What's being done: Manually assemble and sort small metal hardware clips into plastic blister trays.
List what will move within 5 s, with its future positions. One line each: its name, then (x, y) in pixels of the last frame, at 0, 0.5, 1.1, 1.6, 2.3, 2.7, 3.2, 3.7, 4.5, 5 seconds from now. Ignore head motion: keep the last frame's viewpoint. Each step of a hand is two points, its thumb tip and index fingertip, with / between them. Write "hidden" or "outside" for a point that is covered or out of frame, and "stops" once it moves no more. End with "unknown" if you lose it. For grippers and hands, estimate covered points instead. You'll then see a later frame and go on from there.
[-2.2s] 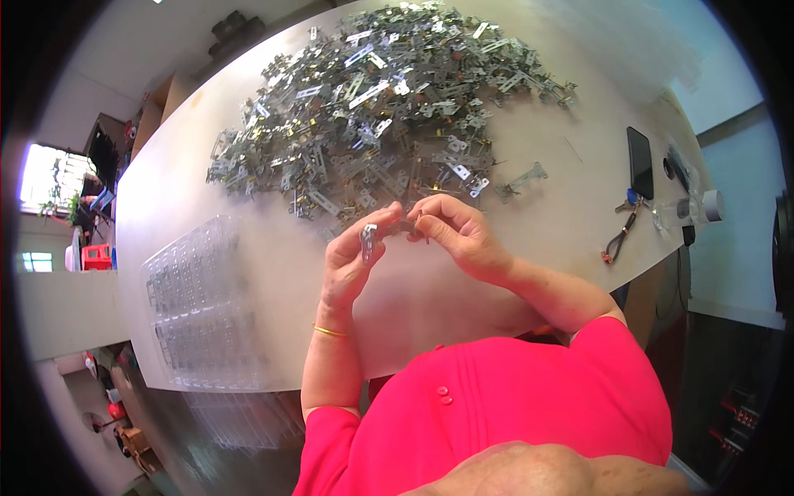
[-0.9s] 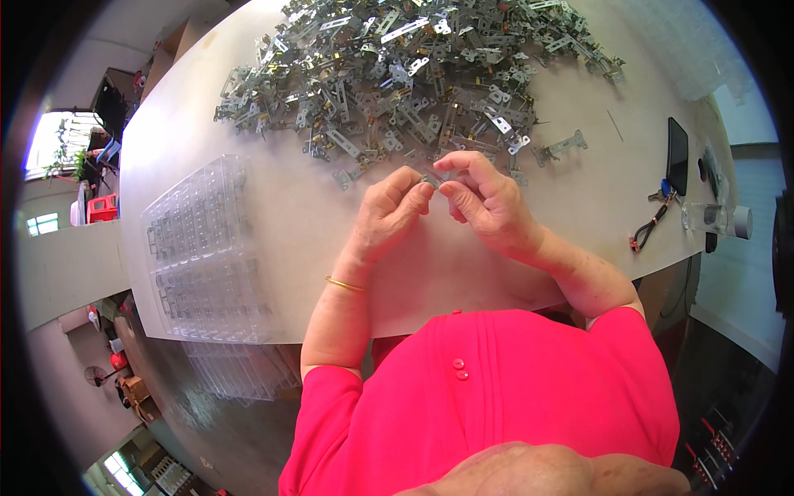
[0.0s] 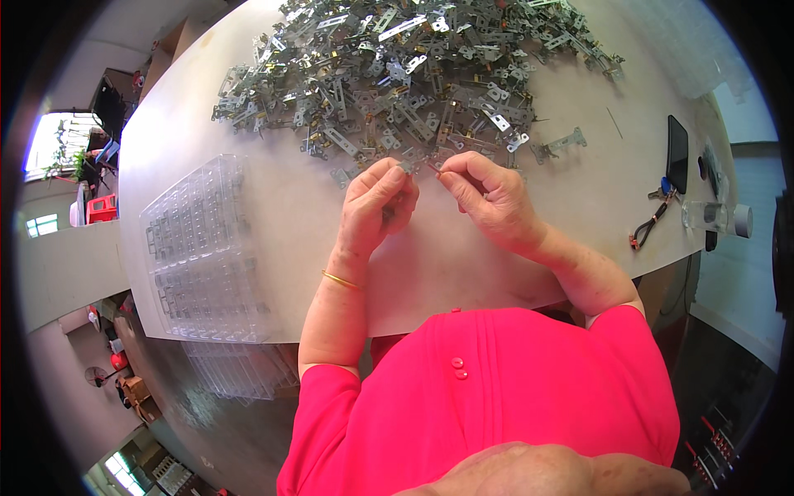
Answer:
silver metal hardware clip: (399, 188) (419, 179) (450, 206) (427, 191) (428, 166) (439, 175) (457, 176) (448, 146) (164, 270) (169, 290)
thin metal pin: (434, 169) (436, 171) (436, 176) (438, 177) (439, 168) (445, 170) (464, 147) (470, 139) (432, 194) (428, 193)
left hand: (395, 165)/(402, 187) (408, 179)/(409, 194) (445, 213)/(437, 210) (437, 201)/(428, 186) (426, 187)/(424, 161) (435, 191)/(429, 165) (438, 191)/(443, 175) (446, 185)/(437, 170) (173, 279)/(170, 281) (190, 287)/(187, 291)
right hand: (446, 180)/(443, 176) (448, 177)/(445, 172) (449, 189)/(446, 180) (450, 180)/(447, 176) (456, 177)/(455, 168) (453, 185)/(455, 181) (474, 154)/(471, 148) (483, 149)/(474, 142) (442, 193)/(439, 191) (440, 194)/(439, 190)

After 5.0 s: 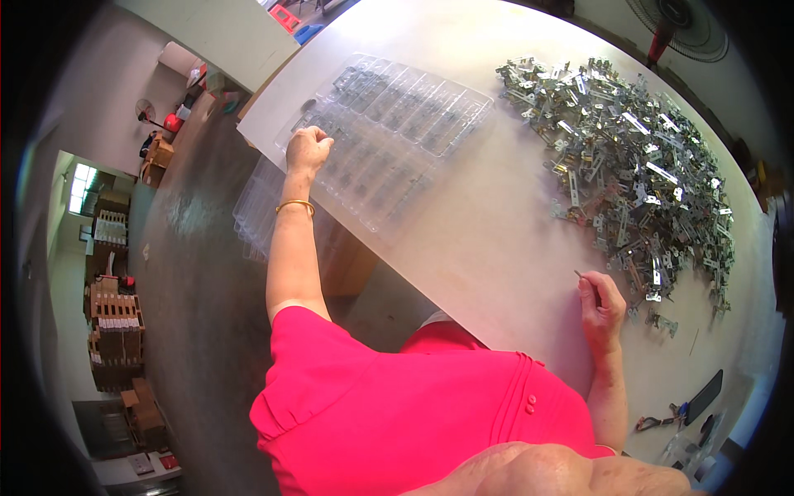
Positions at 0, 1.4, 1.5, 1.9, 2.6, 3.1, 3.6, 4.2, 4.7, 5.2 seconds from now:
thin metal pin: (578, 274) (569, 277) (570, 277) (571, 274) (595, 259) (594, 263) (592, 272) (610, 266) (596, 264) (592, 265)
silver metal hardware clip: hidden (569, 224) (567, 232) (551, 234) (578, 257) (588, 249) (590, 267) (579, 262) (575, 259) (589, 272)
left hand: (331, 139)/(323, 139) (544, 220)/(547, 211) (545, 226)/(545, 220) (529, 218)/(529, 210) (586, 243)/(585, 240) (583, 248)/(584, 240) (581, 263)/(584, 254) (584, 255)/(587, 252) (583, 248)/(586, 245) (582, 270)/(583, 258)
right hand: (584, 282)/(586, 279) (575, 286)/(579, 282) (575, 285)/(580, 282) (576, 284)/(581, 281) (593, 278)/(597, 266) (594, 278)/(602, 265) (590, 280)/(594, 264) (607, 277)/(608, 274) (596, 276)/(596, 272) (599, 280)/(594, 271)

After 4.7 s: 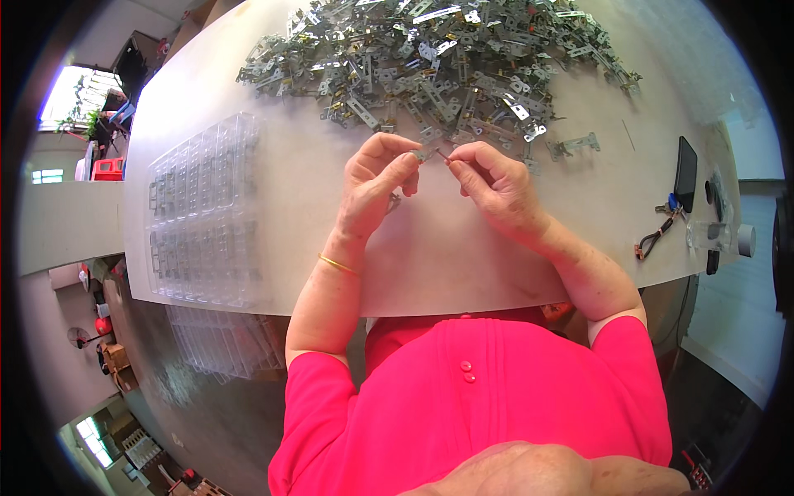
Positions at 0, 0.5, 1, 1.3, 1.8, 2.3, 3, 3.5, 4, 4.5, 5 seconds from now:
thin metal pin: (443, 156) (439, 161) (463, 162) (447, 172) (457, 154) (441, 168) (440, 173) (452, 148) (443, 158) stops
silver metal hardware clip: (408, 175) (437, 172) (433, 187) (419, 188) (421, 155) (422, 169) (425, 174) (419, 165) (415, 170) stops
left hand: (413, 155)/(417, 149) (432, 175)/(425, 163) (436, 181)/(428, 176) (421, 164)/(422, 170) (409, 163)/(425, 135) (426, 165)/(436, 168) (430, 175)/(431, 170) (423, 163)/(435, 169) (421, 160)/(430, 169) stops
right hand: (453, 167)/(451, 162) (459, 168)/(448, 164) (465, 175)/(468, 170) (453, 192)/(454, 185) (470, 157)/(464, 152) (452, 180)/(451, 176) (452, 180)/(450, 168) (460, 166)/(458, 159) (453, 169)/(451, 164) stops

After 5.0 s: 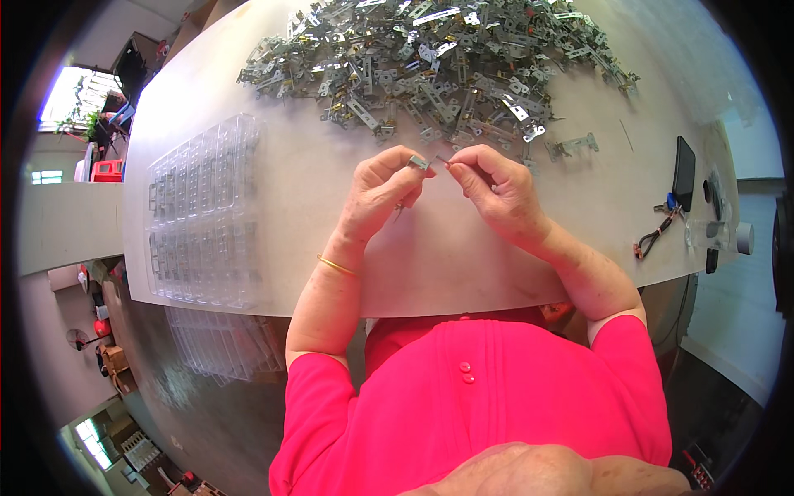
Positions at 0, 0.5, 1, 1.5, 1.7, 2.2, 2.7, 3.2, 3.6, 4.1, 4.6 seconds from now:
thin metal pin: (442, 160) (436, 162) (451, 161) (456, 156) (465, 151) (446, 161) (457, 155) (482, 138) (494, 135) (444, 179) (440, 183)
silver metal hardware clip: (414, 171) (438, 178) (439, 180) (436, 174) (451, 174) (436, 154) (436, 146) (470, 167) (447, 147) (181, 149) (171, 176)
left hand: (419, 164)/(429, 174) (428, 184)/(436, 178) (434, 189)/(435, 181) (432, 184)/(436, 168) (437, 190)/(450, 175) (437, 182)/(428, 140) (434, 177)/(429, 144) (456, 188)/(451, 171) (440, 168)/(430, 157) (186, 169)/(183, 168) (174, 185)/(171, 189)
right hand: (453, 171)/(453, 167) (456, 172)/(446, 163) (459, 169)/(456, 160) (464, 165)/(463, 161) (472, 153)/(472, 148) (458, 172)/(458, 161) (465, 166)/(466, 160) (488, 148)/(479, 143) (498, 144)/(488, 135) (452, 182)/(450, 179) (450, 186)/(450, 184)

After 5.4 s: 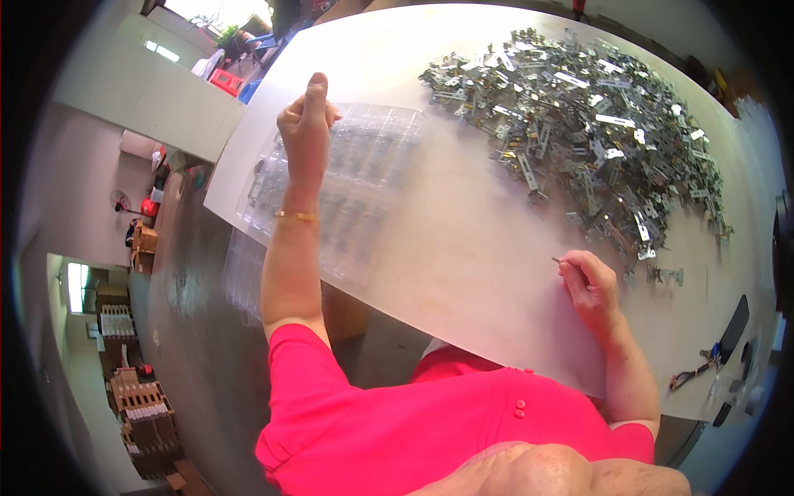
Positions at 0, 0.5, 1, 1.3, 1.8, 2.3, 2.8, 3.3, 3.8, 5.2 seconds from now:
left hand: (317, 82)/(325, 123) outside/(403, 427) (658, 488)/outside outside/(378, 452) (400, 484)/(394, 470) (436, 264)/(463, 323) (482, 65)/(533, 140) (544, 83)/(547, 90) (513, 70)/(537, 97) (646, 447)/outside

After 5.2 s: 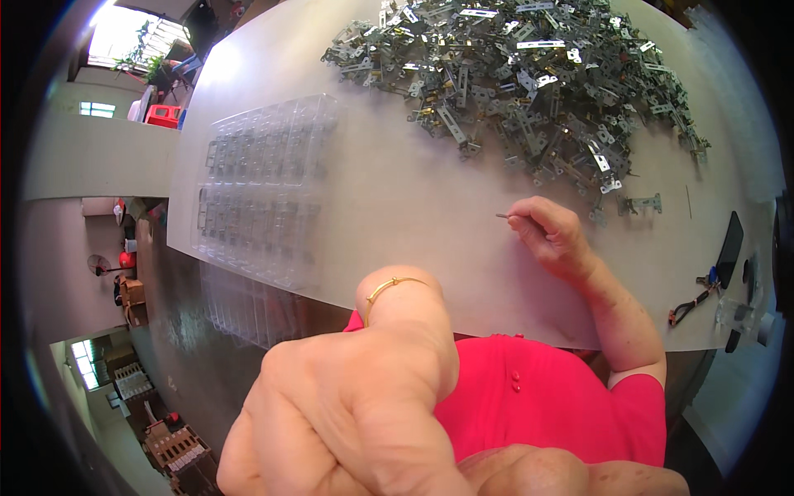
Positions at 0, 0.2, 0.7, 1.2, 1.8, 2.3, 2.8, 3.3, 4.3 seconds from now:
thin metal pin: (501, 216) (504, 213) (509, 213) (504, 213) (497, 214) (494, 222) (480, 247) (476, 246) (490, 227)
silver metal hardware clip: hidden hidden hidden hidden hidden hidden hidden (552, 119) (534, 119)
left hand: outside outside outside/(331, 447) (304, 139)/(319, 198) (156, 378)/(255, 370) (200, 163)/(339, 161) (583, 106)/(582, 101) (550, 121)/(550, 103) (535, 99)/(537, 98)
right hand: (515, 223)/(518, 217) (516, 222)/(518, 216) (517, 218)/(518, 213) (512, 219)/(513, 216) (511, 221)/(511, 213) (506, 229)/(507, 221) (495, 254)/(498, 248) (492, 252)/(494, 248) (502, 236)/(501, 228)

